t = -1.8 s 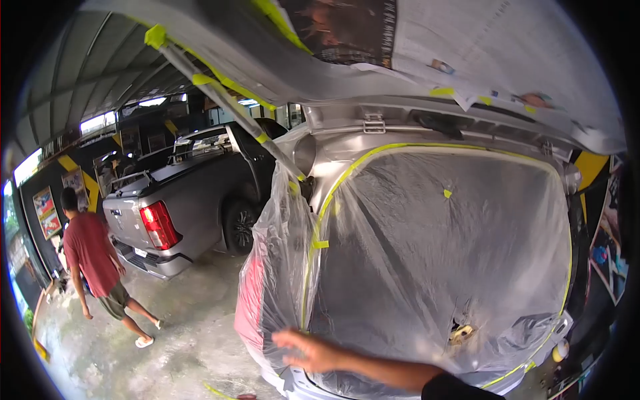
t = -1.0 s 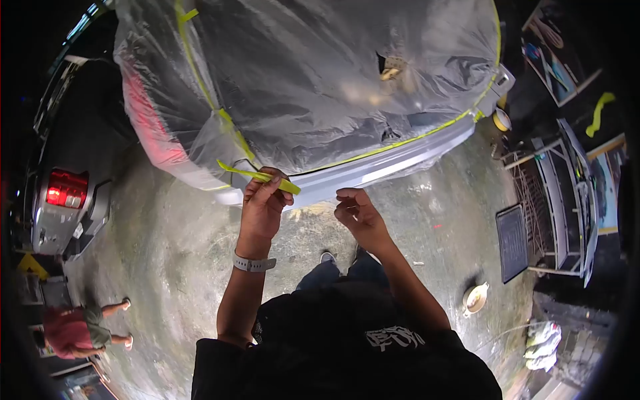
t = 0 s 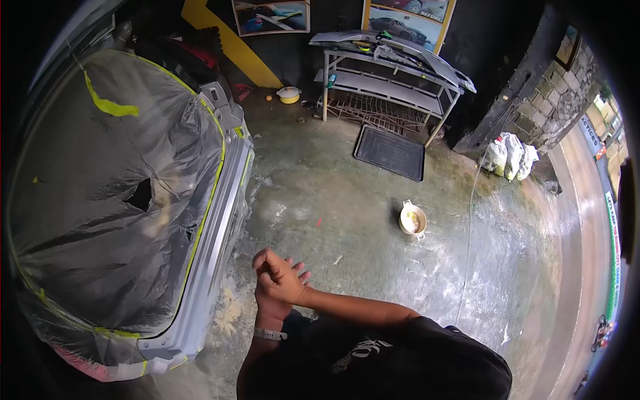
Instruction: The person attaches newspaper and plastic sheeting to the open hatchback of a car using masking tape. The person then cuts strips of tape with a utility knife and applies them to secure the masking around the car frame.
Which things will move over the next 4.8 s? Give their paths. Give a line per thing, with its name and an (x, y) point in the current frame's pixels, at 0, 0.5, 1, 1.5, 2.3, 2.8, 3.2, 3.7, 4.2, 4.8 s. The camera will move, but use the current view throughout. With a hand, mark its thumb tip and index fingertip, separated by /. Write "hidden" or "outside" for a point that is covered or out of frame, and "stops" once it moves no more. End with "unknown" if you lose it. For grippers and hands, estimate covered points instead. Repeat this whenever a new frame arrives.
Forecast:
yellow-green masking tape roll: (364, 49) (364, 49) (364, 49) (364, 49) (364, 49) (364, 49) (364, 49) (361, 49) (323, 47) (300, 92)
black utility knife: hidden hidden hidden hidden hidden hidden hidden (359, 44) (323, 44) (288, 84)
left hand: (246, 275)/(256, 265) (305, 205)/(318, 203) (312, 115)/(322, 120) (324, 72)/(330, 76) (311, 45)/(318, 48) (305, 69)/(304, 73) (310, 90)/(309, 93) (325, 61)/(323, 64) (326, 40)/(325, 40) (306, 83)/(302, 85)
right hand: (260, 271)/(258, 264) (313, 220)/(309, 201) (317, 126)/(318, 116) (324, 75)/(327, 74) (326, 52)/(323, 48) (388, 50)/(387, 50) (377, 41)/(378, 39) (364, 44)/(364, 43) (325, 45)/(324, 45) (293, 87)/(292, 86)

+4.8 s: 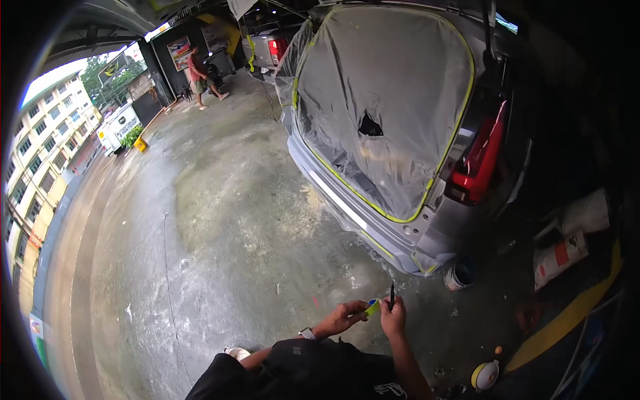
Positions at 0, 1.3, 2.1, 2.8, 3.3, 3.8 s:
yellow-green masking tape roll: (371, 308) (213, 168) (245, 115) (268, 83) (245, 53) (255, 25)
black utility knife: (392, 297) (221, 156) (227, 117) (263, 76) (246, 55) (258, 29)
short yellow-green tape piece: hidden (209, 151) (233, 110) (275, 76) (269, 45) (265, 33)
left hand: (364, 313)/(367, 308) (209, 158)/(205, 150) (233, 113)/(233, 112) (267, 73)/(273, 71) (251, 50)/(253, 54) (262, 30)/(261, 26)
right hand: (380, 298)/(385, 300) (226, 154)/(223, 152) (227, 118)/(227, 115) (277, 73)/(278, 73) (271, 44)/(271, 41) (267, 34)/(267, 23)

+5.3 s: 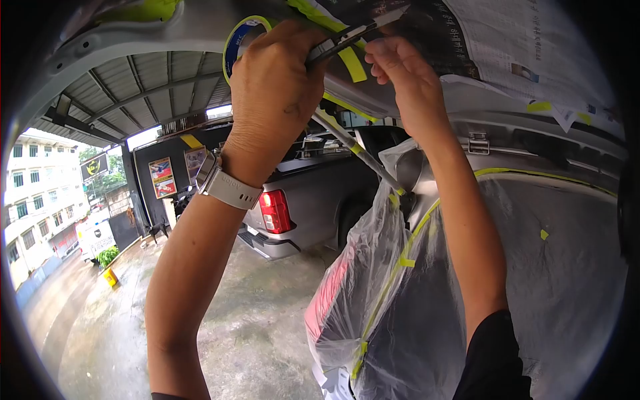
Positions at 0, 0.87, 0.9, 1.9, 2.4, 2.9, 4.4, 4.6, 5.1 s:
yellow-green masking tape roll: (246, 48) (208, 54) (203, 50) (187, 123) (193, 132) (188, 115) (205, 147) (197, 154) (182, 162)
black utility knife: (352, 35) (287, 31) (267, 30) (258, 106) (256, 118) (267, 95) (278, 160) (268, 167) (245, 183)
short yellow-green tape piece: (352, 63) (365, 42) (366, 41) (347, 37) (354, 51) hidden (358, 40) stops
left hand: (321, 54)/(321, 40) (288, 43)/(285, 26) (270, 45)/(274, 25) (241, 117)/(233, 111) (242, 137)/(236, 123) (250, 109)/(238, 104) (252, 166)/(251, 148) (244, 178)/(243, 157) (227, 186)/(226, 168)
right hand: (370, 46)/(363, 46) (364, 35)/(368, 34) (367, 32)/(371, 31) (350, 32)/(359, 34) (357, 44)/(363, 41) (350, 34)/(354, 32) (355, 40)/(367, 34) (368, 45)/(379, 38) (331, 29)/(345, 24)

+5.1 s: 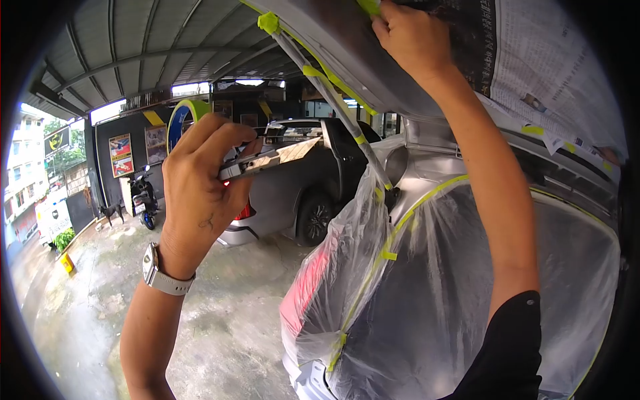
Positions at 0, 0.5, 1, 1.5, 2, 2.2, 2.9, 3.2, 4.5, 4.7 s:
yellow-green masking tape roll: (188, 123) (257, 258) (300, 318) (274, 387) outside outside hidden hidden (234, 347) (225, 364)
black utility knife: (268, 159) (260, 218) (307, 308) (298, 395) outside outside (310, 227) (376, 138) (262, 345) (254, 365)
left hand: (242, 160)/(248, 137) (285, 203)/(282, 170) (313, 328)/(291, 291) (282, 398)/(266, 381) outside outside outside outside (243, 352)/(226, 332) (235, 366)/(211, 348)
right hand: (378, 17)/(391, 16) (322, 190)/(328, 162) (305, 318)/(307, 316) outside/(287, 399) outside outside (312, 260)/(313, 253) (377, 178)/(370, 177) (242, 348)/(245, 339) (236, 368)/(234, 358)

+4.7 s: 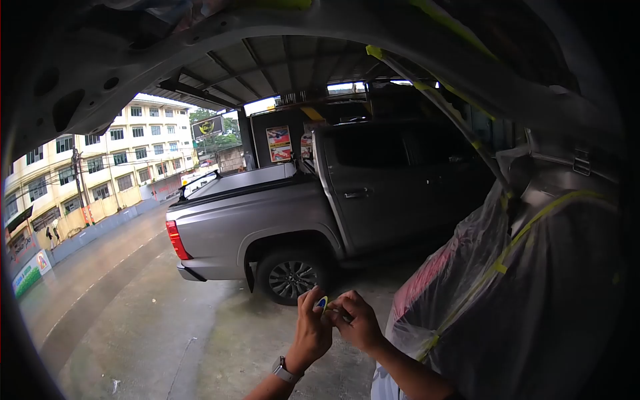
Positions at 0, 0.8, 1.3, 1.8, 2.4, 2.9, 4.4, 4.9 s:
yellow-green masking tape roll: (322, 305) hidden hidden hidden (360, 366) (357, 359) hidden hidden
black utility knife: (343, 315) (346, 371) (350, 387) (366, 387) (380, 358) (402, 358) hidden hidden
short yellow-green tape piece: hidden hidden hidden hidden (370, 357) (374, 330) hidden hidden
left hand: (329, 312)/(317, 288) (343, 374)/(338, 351) (350, 383)/(347, 365) (361, 388)/(355, 369) (357, 371)/(369, 360) (365, 352)/(366, 316) unknown
right hand: (329, 312)/(331, 304) (341, 372)/(344, 367) (354, 383)/(350, 378) (359, 389)/(362, 379) (379, 357)/(387, 334) (410, 357)/(409, 342) unknown

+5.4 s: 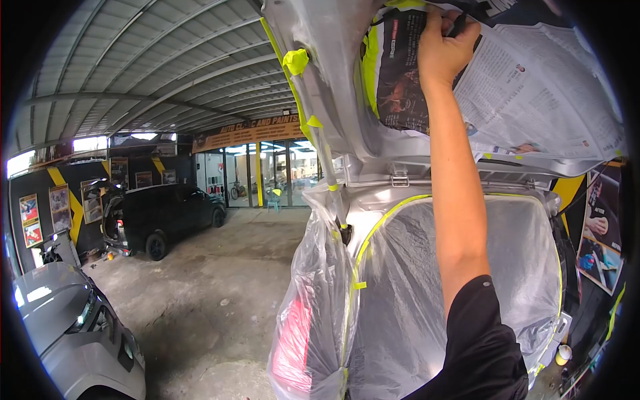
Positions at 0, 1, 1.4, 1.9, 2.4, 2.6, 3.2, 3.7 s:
yellow-green masking tape roll: hidden (359, 305) (363, 305) (357, 318) (375, 298) (350, 302) (314, 329) (310, 332)
black utility knife: (457, 25) (388, 292) (390, 285) (367, 289) (414, 229) (451, 87) (409, 23) (415, 21)
short yellow-green tape piece: hidden hidden (365, 287) (349, 276) (370, 233) (400, 72) (379, 21) (376, 28)
left hand: outside/(245, 399) (359, 323)/(346, 296) (362, 312)/(366, 293) (356, 311)/(329, 263) (374, 290)/(327, 234) (352, 291)/(310, 242) (312, 320)/(280, 278) (309, 323)/(275, 283)
right hand: (437, 11)/(451, 12) (364, 296)/(368, 293) (379, 286)/(368, 251) (376, 278)/(362, 257) (382, 224)/(386, 224) (410, 73)/(416, 74) (384, 26)/(393, 16) (383, 18)/(403, 12)

